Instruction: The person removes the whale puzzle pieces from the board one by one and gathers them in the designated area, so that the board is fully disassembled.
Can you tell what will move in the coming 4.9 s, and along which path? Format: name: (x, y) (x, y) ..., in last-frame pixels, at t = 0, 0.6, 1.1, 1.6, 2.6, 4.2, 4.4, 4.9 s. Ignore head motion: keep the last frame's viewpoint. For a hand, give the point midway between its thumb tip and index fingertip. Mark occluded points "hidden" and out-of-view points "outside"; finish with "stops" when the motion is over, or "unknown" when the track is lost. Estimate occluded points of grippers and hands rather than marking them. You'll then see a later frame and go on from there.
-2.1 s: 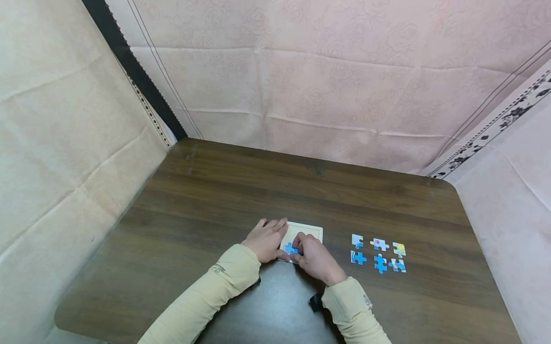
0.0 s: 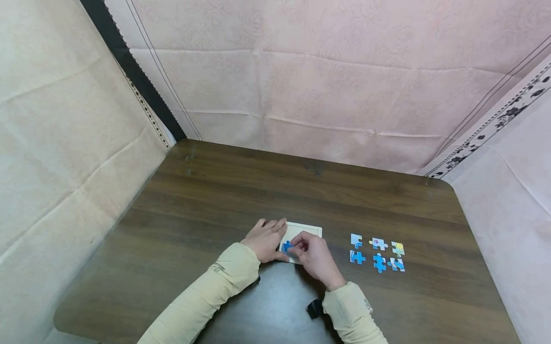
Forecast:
blue corner puzzle piece: (287, 247) (322, 248) (355, 265) (356, 271) (355, 276) hidden hidden (357, 276)
right hand: (288, 248) (324, 248) (356, 262) (359, 271) (360, 276) (327, 255) (314, 252) (298, 250)

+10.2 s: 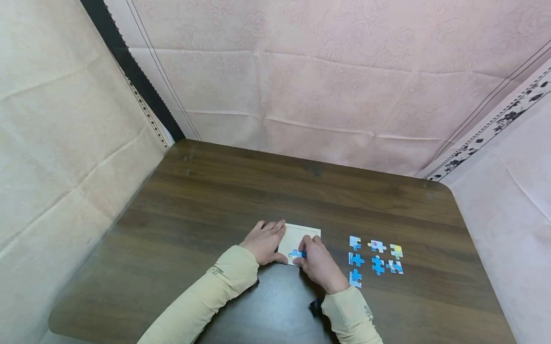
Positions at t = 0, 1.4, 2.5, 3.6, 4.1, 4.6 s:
blue edge puzzle piece: (296, 254) (296, 254) (297, 255) (306, 254) (333, 263) (367, 276)
right hand: (295, 258) (295, 258) (295, 257) (309, 256) (338, 262) (371, 275)

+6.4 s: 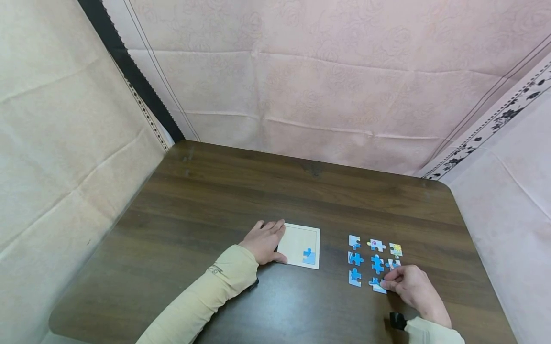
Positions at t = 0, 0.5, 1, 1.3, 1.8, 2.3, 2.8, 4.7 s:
right hand: (384, 284) (385, 285) (384, 285) (381, 281) (353, 255) (321, 251) (309, 250) (308, 259)

